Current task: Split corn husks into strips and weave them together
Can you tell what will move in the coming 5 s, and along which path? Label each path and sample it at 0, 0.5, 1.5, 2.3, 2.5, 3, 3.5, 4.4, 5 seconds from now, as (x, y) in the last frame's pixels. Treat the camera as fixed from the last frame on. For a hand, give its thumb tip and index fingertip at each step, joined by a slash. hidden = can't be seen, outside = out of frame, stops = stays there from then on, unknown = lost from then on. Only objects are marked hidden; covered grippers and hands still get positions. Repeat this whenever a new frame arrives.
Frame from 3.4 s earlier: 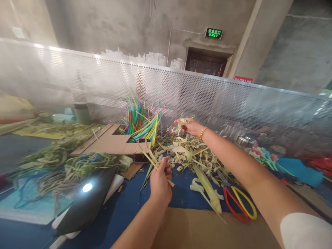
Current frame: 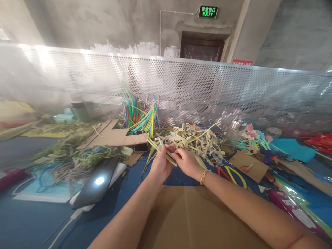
bundle of corn husk strips: (163, 153) (160, 154) (175, 151) (151, 152) (156, 150) (162, 150) (162, 149) (156, 146) (166, 149)
pale corn husk piece: hidden hidden hidden hidden (180, 119) (178, 144) hidden hidden hidden
left hand: (165, 145)/(167, 147) (160, 146)/(161, 149) (186, 154)/(196, 156) (162, 148)/(167, 155) (164, 146)/(170, 153) (176, 149)/(176, 154) (172, 147)/(170, 159) (162, 141)/(172, 148) (177, 149)/(181, 152)
right hand: (172, 155)/(173, 158) (180, 166)/(176, 167) (182, 163)/(182, 172) (180, 134)/(181, 136) (179, 121)/(178, 123) (179, 138)/(180, 139) (169, 127)/(173, 128) (167, 130)/(166, 129) (168, 139)/(166, 138)

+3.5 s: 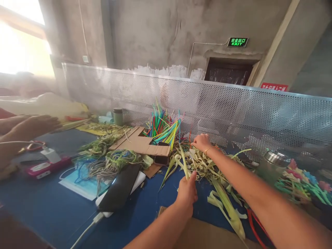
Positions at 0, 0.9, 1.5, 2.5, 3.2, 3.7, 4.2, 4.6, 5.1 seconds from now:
bundle of corn husk strips: (185, 168) (181, 163) (191, 170) (182, 168) (183, 169) (179, 168) (202, 199) (239, 205) (226, 178)
left hand: (197, 169)/(192, 182) (188, 161)/(196, 169) (203, 172)/(207, 178) (192, 165)/(194, 167) (189, 166)/(195, 164) (187, 164)/(193, 167) (177, 159)/(179, 173) (178, 156)/(175, 167) (231, 194)/(228, 197)
right hand: (191, 145)/(195, 146) (194, 149)/(192, 148) (196, 160)/(194, 159) (205, 155)/(204, 159) (196, 178)/(194, 180) (195, 182)/(191, 184) (219, 216)/(217, 225) (256, 227)/(262, 245) (230, 189)/(233, 204)

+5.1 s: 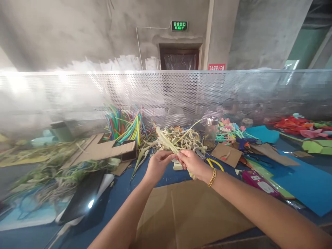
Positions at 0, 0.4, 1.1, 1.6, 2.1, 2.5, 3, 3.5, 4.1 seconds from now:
bundle of corn husk strips: (172, 147) (172, 150) (170, 159) (158, 159) (157, 165) (158, 162) (158, 163) (158, 162) (155, 163)
left hand: (176, 156)/(177, 159) (145, 148)/(147, 153) (175, 160)/(175, 162) (165, 152)/(165, 160) (164, 153)/(163, 159) (163, 153)/(163, 160) (163, 153)/(163, 159) (164, 155)/(163, 155) (157, 154)/(161, 154)
right hand: (175, 153)/(180, 162) (175, 157)/(177, 163) (178, 156)/(181, 162) (160, 151)/(163, 155) (162, 153)/(167, 151) (165, 152)/(167, 154) (163, 154)/(164, 155) (163, 154)/(168, 150) (165, 151)/(166, 151)

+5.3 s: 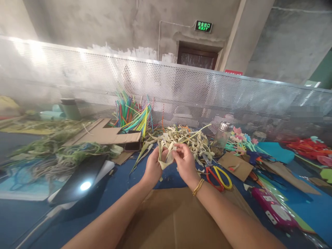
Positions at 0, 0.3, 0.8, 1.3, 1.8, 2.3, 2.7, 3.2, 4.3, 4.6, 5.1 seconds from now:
bundle of corn husk strips: (164, 158) (164, 157) (165, 159) (165, 158) (165, 160) (156, 167) (163, 161) (165, 162) (164, 160) (167, 159) (169, 158)
left hand: (170, 151)/(168, 155) (170, 155)/(167, 157) (174, 154)/(169, 158) (171, 152)/(169, 157) (175, 156)/(171, 157) (169, 151)/(163, 152) (174, 157)/(171, 158) (172, 153)/(170, 161) (166, 149)/(170, 148) (171, 151)/(173, 151) (174, 153)/(176, 154)
right hand: (173, 152)/(174, 146) (174, 153)/(172, 155) (172, 152)/(171, 155) (171, 153)/(171, 156) (174, 151)/(174, 156) (166, 157)/(168, 158) (172, 151)/(174, 149) (175, 149)/(176, 150) (179, 147)/(181, 148) (171, 149)/(174, 147) (170, 147)/(172, 148)

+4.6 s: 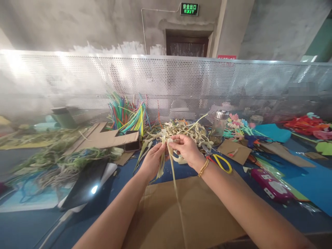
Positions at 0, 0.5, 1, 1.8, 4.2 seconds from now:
bundle of corn husk strips: (166, 154) (168, 152) (167, 152) (166, 157) (180, 149)
left hand: (168, 145)/(171, 145) (171, 146)/(174, 148) (171, 147)/(175, 147) (171, 149)/(172, 156) (210, 232)/(215, 215)
right hand: (169, 143)/(171, 141) (167, 142)/(169, 143) (168, 142)/(170, 140) (168, 146)/(165, 143) (190, 134)/(188, 136)

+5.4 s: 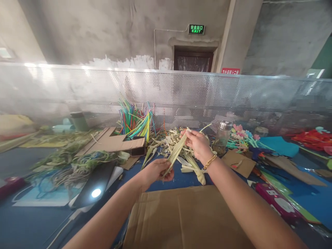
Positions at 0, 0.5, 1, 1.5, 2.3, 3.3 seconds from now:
bundle of corn husk strips: (177, 150) (171, 152) (175, 149) (179, 152) (175, 143) (187, 152)
left hand: (175, 162)/(172, 172) (169, 146)/(169, 137) (176, 155)/(176, 160) (172, 159)/(171, 170) (173, 156)/(171, 164) (184, 163)/(182, 171)
right hand: (186, 131)/(184, 132) (172, 137)/(170, 139) (181, 136)/(179, 135) (187, 138)/(187, 139) (171, 156)/(169, 157) (190, 139)/(191, 141)

